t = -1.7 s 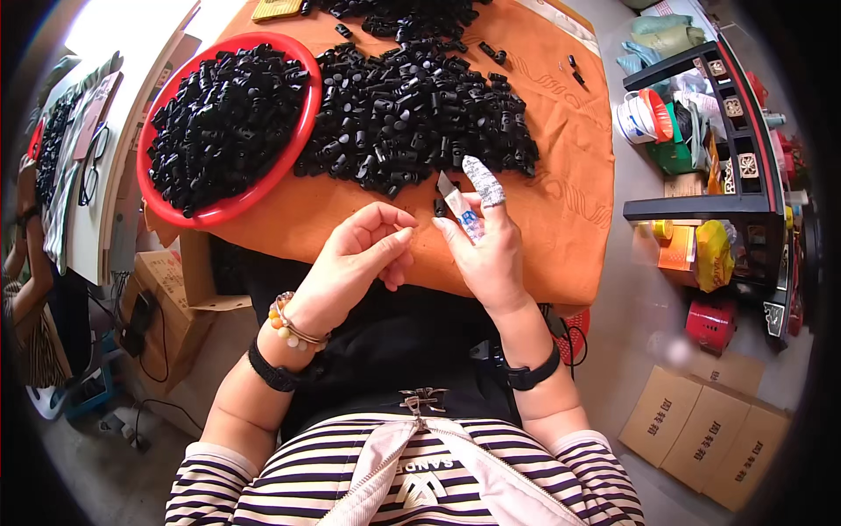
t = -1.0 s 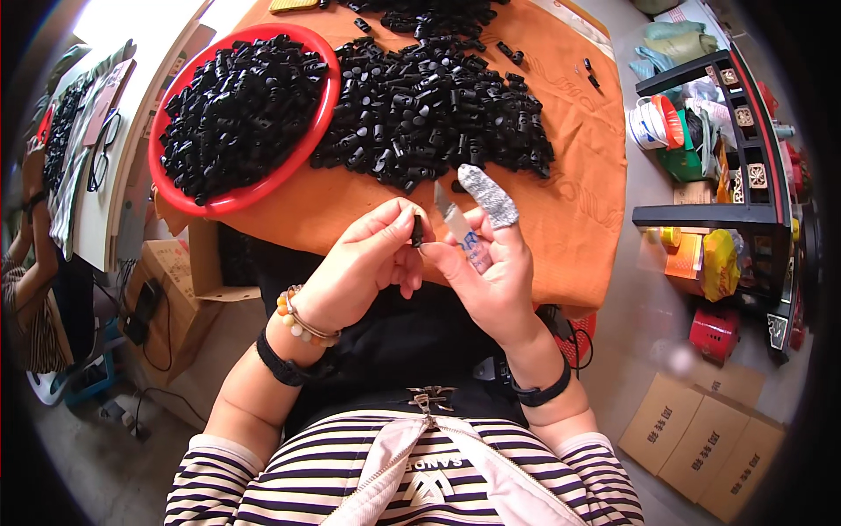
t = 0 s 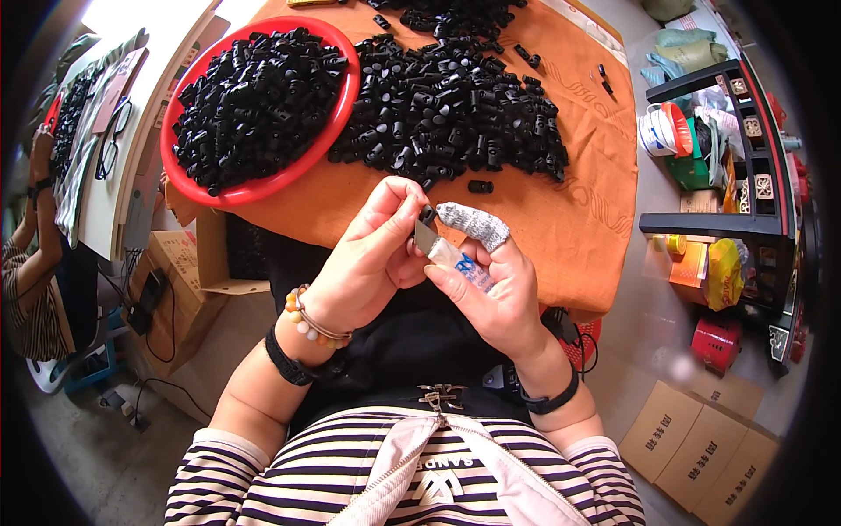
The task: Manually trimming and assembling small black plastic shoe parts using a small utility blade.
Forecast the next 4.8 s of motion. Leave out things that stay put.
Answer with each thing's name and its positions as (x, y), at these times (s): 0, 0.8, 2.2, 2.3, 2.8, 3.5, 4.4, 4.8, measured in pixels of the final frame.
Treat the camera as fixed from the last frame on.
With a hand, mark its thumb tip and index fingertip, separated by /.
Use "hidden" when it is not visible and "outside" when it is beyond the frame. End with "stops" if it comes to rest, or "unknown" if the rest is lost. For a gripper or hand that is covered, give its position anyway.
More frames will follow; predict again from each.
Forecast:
small utility blade with taped handle: (448, 255) (440, 254) (465, 236) (473, 226) (473, 222) (497, 216) (490, 190) (485, 199)
small black plastic shoe part: (426, 217) (420, 218) (425, 232) (430, 239) (430, 237) (400, 196) hidden hidden
left hand: (407, 197)/(420, 202) (404, 200)/(416, 202) (417, 209)/(428, 218) (422, 212)/(434, 223) (422, 214)/(432, 224) (387, 183)/(401, 186) (413, 211)/(430, 201) (434, 225)/(444, 214)
right hand: (435, 270)/(446, 217) (436, 268)/(442, 216) (459, 255)/(470, 201) (463, 250)/(482, 188) (470, 238)/(476, 188) (471, 228)/(495, 180) (480, 200)/(506, 157) (480, 210)/(500, 161)

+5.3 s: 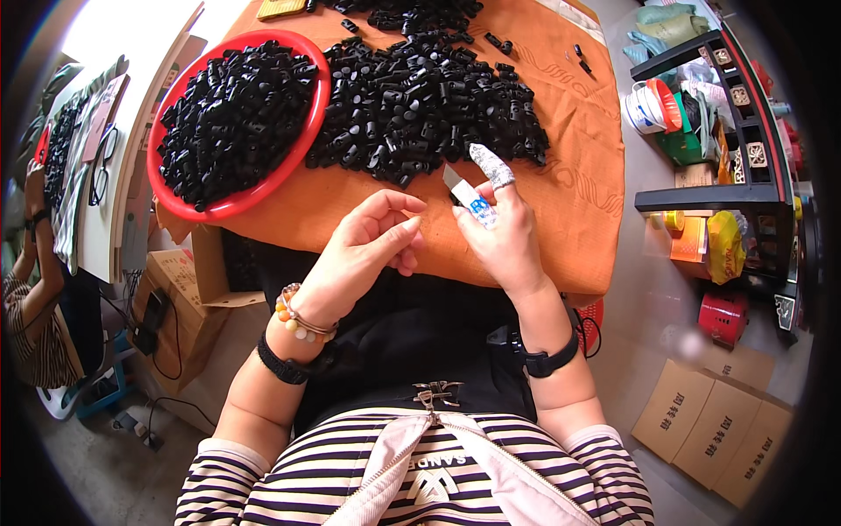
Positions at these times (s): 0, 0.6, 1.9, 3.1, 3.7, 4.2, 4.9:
small utility blade with taped handle: (467, 196) (454, 229) (430, 256) (429, 259) (430, 261) (430, 257) (446, 229)
small black plastic shoe part: (456, 199) (418, 232) (384, 226) (390, 227) (385, 230) (386, 229) (400, 235)
left hand: (413, 222)/(423, 210) (410, 215)/(432, 218) (390, 206)/(405, 213) (390, 207)/(400, 217) (387, 206)/(400, 214) (390, 208)/(403, 216) (393, 209)/(407, 216)
right hand: (463, 210)/(479, 158) (432, 250)/(455, 174) (426, 269)/(427, 222) (424, 268)/(424, 222) (425, 272)/(423, 224) (427, 271)/(424, 222) (440, 251)/(448, 191)

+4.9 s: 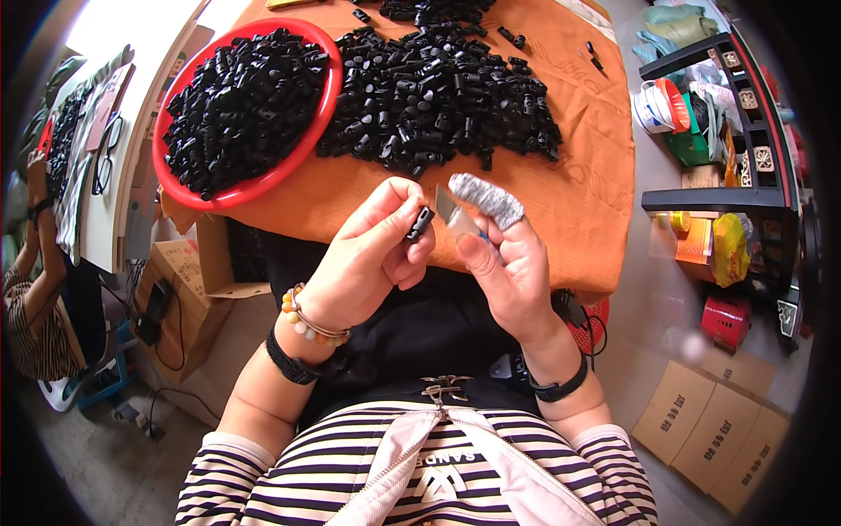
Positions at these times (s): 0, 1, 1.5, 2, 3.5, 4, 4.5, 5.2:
small utility blade with taped handle: (460, 221) (510, 183) (507, 161) (478, 197) (469, 248) (472, 241) (467, 227) (476, 222)
small black plastic shoe part: (419, 224) (378, 176) (304, 99) hidden hidden hidden hidden hidden
small black plastic shoe part: (486, 160) (486, 160) (471, 182) (457, 202) (439, 241) (444, 242) (444, 233) (455, 247)
left hand: (406, 200)/(421, 207) (363, 169)/(381, 155) (255, 134)/(291, 95) (440, 213)/(444, 187) (420, 229)/(445, 200) (422, 228)/(443, 219) (426, 231)/(439, 213) (440, 244)/(454, 230)
right hand: (454, 243)/(462, 182) (491, 201)/(500, 164) (487, 173)/(517, 141) (464, 217)/(496, 152) (467, 264)/(467, 211) (472, 258)/(467, 205) (466, 247)/(463, 196) (468, 236)/(467, 193)

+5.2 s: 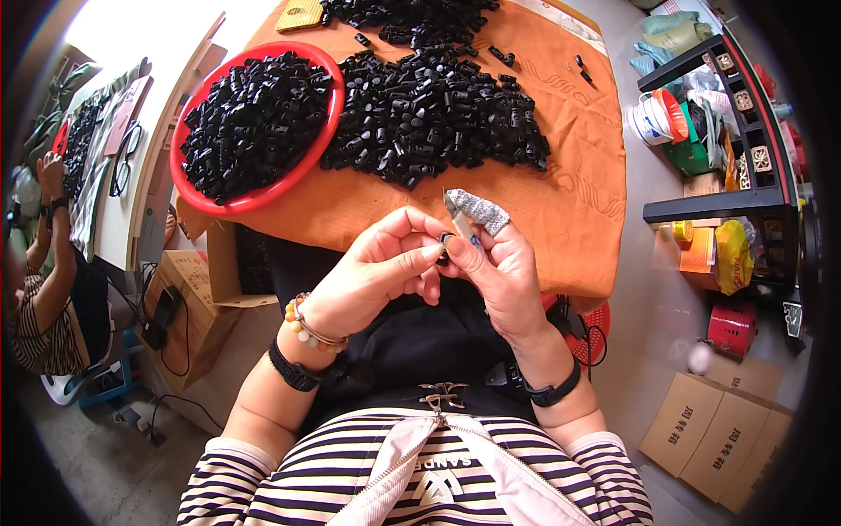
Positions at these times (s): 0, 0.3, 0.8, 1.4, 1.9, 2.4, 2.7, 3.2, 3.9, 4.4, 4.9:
small utility blade with taped handle: (464, 226) (460, 227) (449, 235) (439, 255) (440, 261) (439, 260) (438, 261) (436, 262) (438, 261) (438, 259) (444, 251)
small black plastic shoe part: (444, 249) (437, 242) (411, 221) (413, 223) (419, 228) (422, 230) (422, 231) (420, 231) (418, 227) (417, 229) (412, 233)
left hand: (430, 245)/(443, 234) (422, 238)/(442, 226) (397, 222)/(416, 207) (395, 217)/(417, 212) (398, 225)/(419, 217) (402, 224)/(422, 220) (402, 224)/(420, 221) (399, 224)/(415, 219) stops
right hand: (455, 238)/(456, 200) (452, 238)/(450, 201) (447, 253)/(445, 210) (435, 267)/(434, 223) (437, 270)/(442, 224) (437, 271)/(441, 222) (436, 273)/(441, 222) (434, 280)/(440, 226) (435, 273)/(438, 221) stops

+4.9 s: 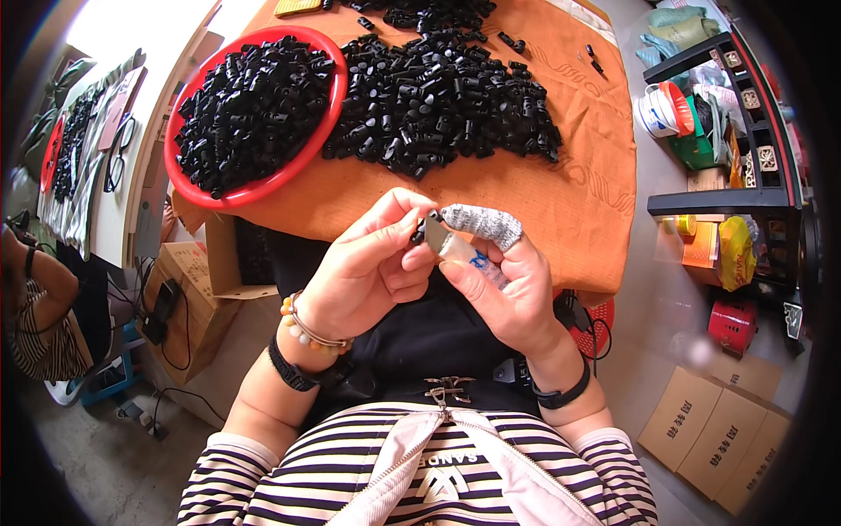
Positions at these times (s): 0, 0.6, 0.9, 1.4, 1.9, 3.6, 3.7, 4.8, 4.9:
small utility blade with taped handle: (456, 247) (448, 256) (450, 254) (448, 259) (457, 246) (503, 188) (503, 188) (459, 155) (458, 154)
small black plastic shoe part: (423, 227) (426, 218) (426, 219) (425, 222) (421, 229) (371, 179) (300, 137) hidden hidden
left hand: (405, 216)/(430, 211) (403, 215)/(422, 202) (403, 219)/(421, 204) (403, 216)/(426, 205) (402, 219)/(425, 212) (348, 173)/(370, 162) (275, 144)/(296, 122) (410, 195)/(416, 179) (409, 194)/(414, 176)
right hand: (449, 265)/(454, 215) (446, 268)/(447, 217) (447, 267)/(447, 217) (450, 273)/(449, 219) (453, 264)/(454, 216) (496, 199)/(488, 168) (498, 196)/(488, 167) (440, 170)/(462, 129) (441, 170)/(462, 130)

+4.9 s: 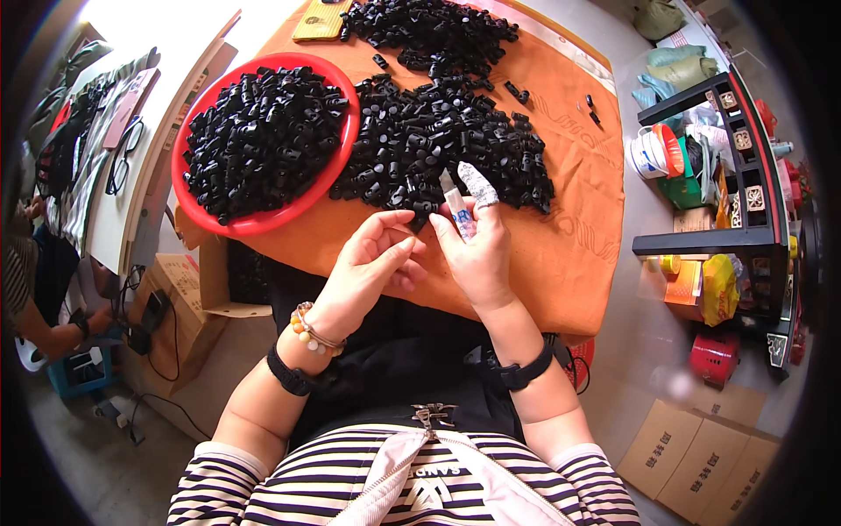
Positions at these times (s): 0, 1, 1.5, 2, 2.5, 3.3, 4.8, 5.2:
small utility blade with taped handle: (456, 203) (465, 239) (466, 241) (450, 253) (431, 284) (430, 285) (433, 288) (437, 277)
small black plastic shoe part: hidden (406, 242) (429, 264) (414, 260) (410, 253) (406, 259) (409, 259) (404, 264)
left hand: (409, 240)/(414, 221) (395, 234)/(418, 237) (415, 255)/(428, 249) (403, 253)/(427, 252) (396, 240)/(411, 242) (395, 245)/(407, 246) stops
right hand: (438, 216)/(461, 180) (440, 257)/(467, 205) (444, 263)/(463, 210) (459, 271)/(463, 220) (425, 298)/(434, 246) (424, 298)/(428, 254) (431, 300)/(434, 253) (434, 294)/(437, 251)

